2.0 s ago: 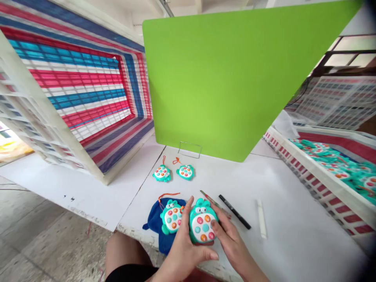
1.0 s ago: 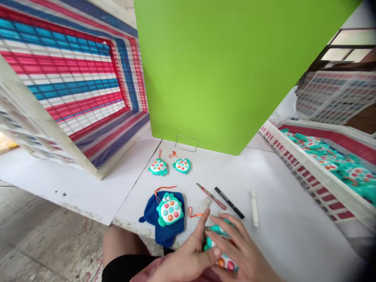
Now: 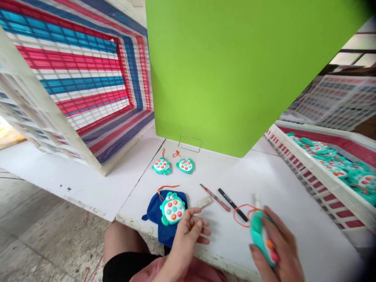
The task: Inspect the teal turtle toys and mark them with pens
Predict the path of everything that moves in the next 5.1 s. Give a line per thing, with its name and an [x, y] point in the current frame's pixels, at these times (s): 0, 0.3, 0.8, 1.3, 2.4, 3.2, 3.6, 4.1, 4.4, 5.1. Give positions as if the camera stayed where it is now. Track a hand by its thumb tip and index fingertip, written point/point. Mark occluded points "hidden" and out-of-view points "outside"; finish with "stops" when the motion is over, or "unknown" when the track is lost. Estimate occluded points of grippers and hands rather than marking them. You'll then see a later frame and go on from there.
teal turtle toy: [263, 238] [227, 238] [211, 226] [208, 233] [209, 233] [219, 229] hidden hidden hidden hidden
teal turtle toy: [186, 165] [186, 165] [186, 165] [186, 165] [186, 165] [186, 165] [186, 165] [184, 167] [210, 209] [211, 227]
left hand: [204, 219]/[201, 212] [208, 224]/[206, 214] [217, 239]/[202, 204] [207, 224]/[204, 211] [200, 223]/[201, 205] [199, 217]/[202, 213] [207, 227]/[211, 228] [207, 231]/[210, 233] [199, 218]/[197, 203] [220, 247]/[203, 207]
right hand: [241, 243]/[244, 219] [221, 245]/[221, 218] [222, 229]/[218, 211] [217, 234]/[211, 212] [210, 253]/[208, 223] [223, 234]/[215, 220] [317, 167]/[318, 161] [184, 174]/[184, 158] [209, 223]/[204, 189] [217, 221]/[214, 203]

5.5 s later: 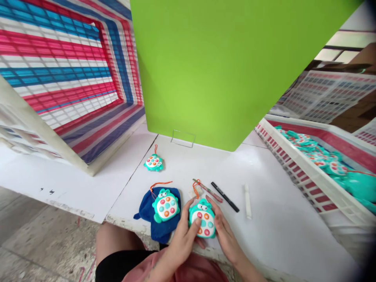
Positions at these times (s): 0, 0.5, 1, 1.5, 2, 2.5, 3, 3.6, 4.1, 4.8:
left hand: [201, 220]/[193, 199] [200, 234]/[195, 202] [204, 226]/[194, 199] [200, 218]/[198, 207] [211, 239]/[191, 198] [198, 215]/[197, 203] [200, 222]/[195, 200] [212, 239]/[194, 200] [197, 235]/[195, 202] [192, 218]/[197, 213]
right hand: [215, 213]/[207, 198] [214, 213]/[208, 198] [219, 216]/[209, 199] [218, 221]/[205, 201] [213, 217]/[206, 200] [215, 228]/[207, 201] [210, 219]/[206, 201] [213, 222]/[207, 205] [206, 230]/[201, 211] [202, 228]/[207, 213]

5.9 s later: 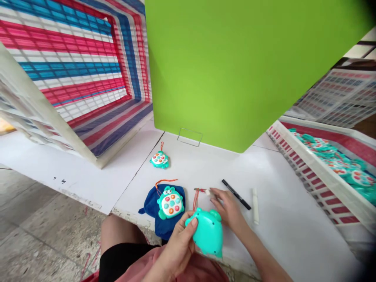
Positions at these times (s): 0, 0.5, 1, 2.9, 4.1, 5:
teal turtle toy: [207, 232] [203, 223] [203, 222] hidden hidden hidden
teal turtle toy: [160, 160] [160, 160] [160, 160] [162, 159] [205, 220] [205, 220]
small off-white eraser: [209, 192] [210, 225] [201, 218] [219, 195] stops
left hand: [197, 218]/[200, 218] [196, 210]/[198, 209] [196, 210]/[198, 208] [169, 165]/[165, 150] [202, 217]/[200, 201] [215, 240]/[197, 199]
right hand: [213, 199]/[210, 191] [217, 229]/[207, 223] [212, 224]/[203, 219] [272, 188]/[266, 183] [216, 217]/[208, 206] [219, 218]/[208, 207]

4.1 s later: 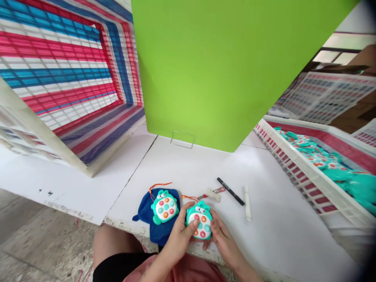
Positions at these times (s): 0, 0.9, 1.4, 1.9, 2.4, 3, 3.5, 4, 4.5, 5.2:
teal turtle toy: [199, 222] [199, 222] [199, 221] [199, 225] [200, 220] [199, 220] [199, 225] [203, 233] [216, 264] hidden
white marker pen: [247, 203] [247, 203] [247, 203] [247, 203] [247, 203] [247, 203] [249, 205] [247, 198] [220, 224] [244, 193]
small off-white eraser: [213, 195] [213, 195] [213, 195] [213, 195] [210, 197] [207, 199] [220, 201] stops
left hand: [197, 218]/[195, 203] [209, 241]/[192, 201] [205, 232]/[195, 204] [199, 220]/[198, 210] [207, 228]/[198, 210] [207, 225]/[200, 211] [205, 228]/[198, 215] [210, 244]/[207, 226] [219, 277]/[220, 256] unknown
right hand: [210, 217]/[203, 207] [213, 219]/[203, 208] [208, 221]/[202, 207] [211, 224]/[203, 207] [209, 197]/[204, 193] [215, 208]/[206, 204] [244, 196]/[247, 191] [244, 199]/[241, 194] [225, 220]/[223, 214] [237, 186]/[232, 195]

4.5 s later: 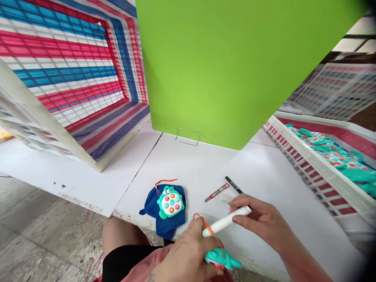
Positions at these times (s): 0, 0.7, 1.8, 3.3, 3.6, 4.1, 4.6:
teal turtle toy: [222, 259] hidden [203, 219] stops
white marker pen: [226, 221] [253, 190] [233, 229] stops
white pen cap: [207, 232] hidden [185, 212] stops
right hand: [231, 217]/[230, 211] [245, 183]/[239, 192] [214, 218]/[216, 219] stops

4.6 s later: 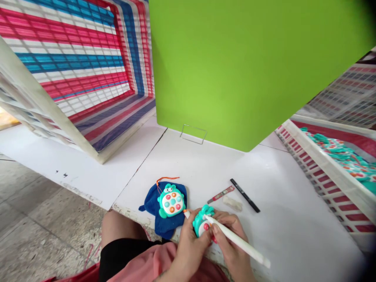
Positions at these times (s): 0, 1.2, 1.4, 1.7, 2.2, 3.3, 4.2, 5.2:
teal turtle toy: [204, 222] [204, 222] [206, 225] [207, 226] [207, 224] [246, 205] [259, 215] [239, 232]
white marker pen: [237, 240] [236, 242] [246, 235] [238, 228] [234, 231] [219, 190] hidden hidden
white pen cap: [187, 212] [187, 213] [186, 211] [185, 210] [185, 211] [205, 236] [202, 202] [207, 188]
left hand: [213, 225]/[208, 210] [213, 225]/[208, 210] [214, 225]/[206, 211] [206, 223]/[201, 209] [219, 245]/[201, 206] [212, 245]/[223, 269] [230, 233]/[232, 209] [233, 224]/[235, 207]
right hand: [216, 226]/[219, 226] [215, 228]/[218, 230] [225, 221]/[224, 217] [224, 211]/[220, 201] [219, 215]/[217, 205] [231, 198]/[233, 193] [246, 205]/[241, 200] [225, 222]/[216, 222]

